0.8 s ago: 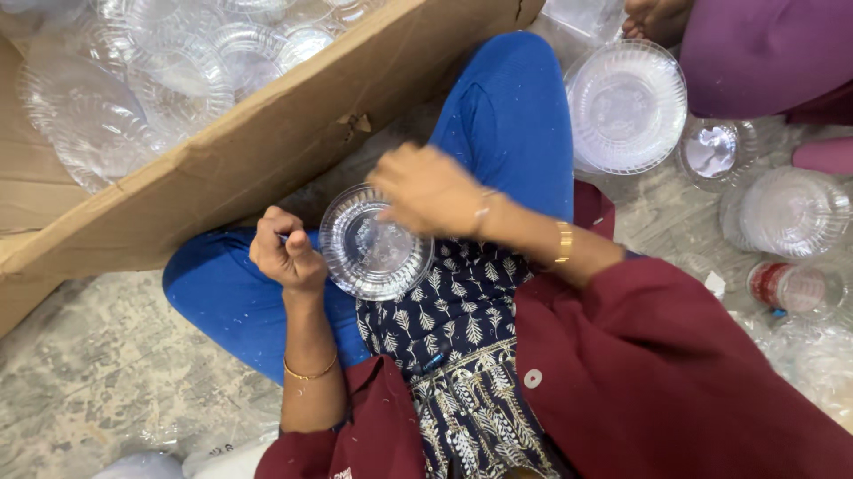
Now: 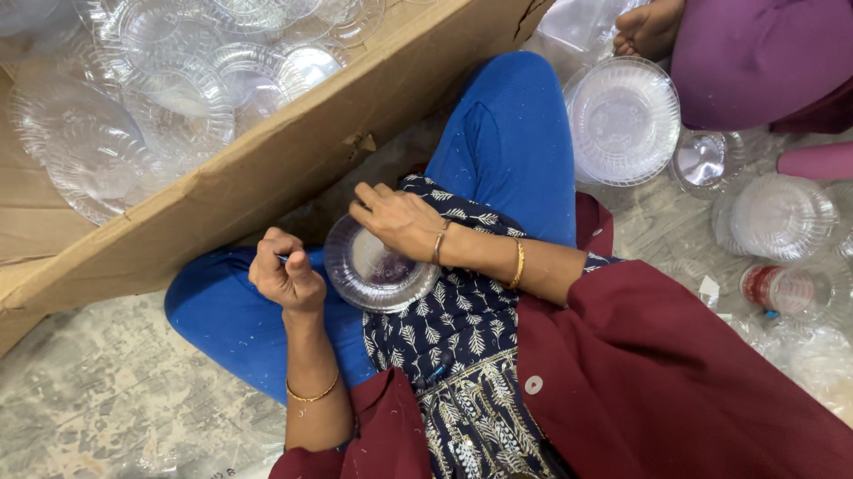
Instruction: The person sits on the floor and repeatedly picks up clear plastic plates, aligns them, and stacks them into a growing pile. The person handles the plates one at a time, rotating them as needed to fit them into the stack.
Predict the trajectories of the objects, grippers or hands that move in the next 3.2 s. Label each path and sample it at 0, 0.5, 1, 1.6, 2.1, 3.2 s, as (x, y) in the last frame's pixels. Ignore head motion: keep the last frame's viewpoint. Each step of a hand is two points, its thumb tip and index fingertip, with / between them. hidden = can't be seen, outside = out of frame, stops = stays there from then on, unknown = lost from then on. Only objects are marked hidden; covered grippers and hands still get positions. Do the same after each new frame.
clear plastic plate: (382, 257) (377, 255) (357, 208) (359, 199) (364, 188) (370, 190)
small blue tool: (283, 258) (283, 253) (284, 247) (292, 240) (298, 242) (304, 246)
left hand: (300, 254)/(297, 251) (310, 238)/(297, 238) (304, 215)/(290, 204) (317, 214)/(285, 184) (322, 212)/(288, 181) (322, 211)/(292, 188)
right hand: (377, 227)/(361, 209) (363, 228)/(347, 212) (387, 161)/(387, 148) (397, 138)/(397, 123) (392, 148)/(378, 109) (398, 139)/(386, 112)

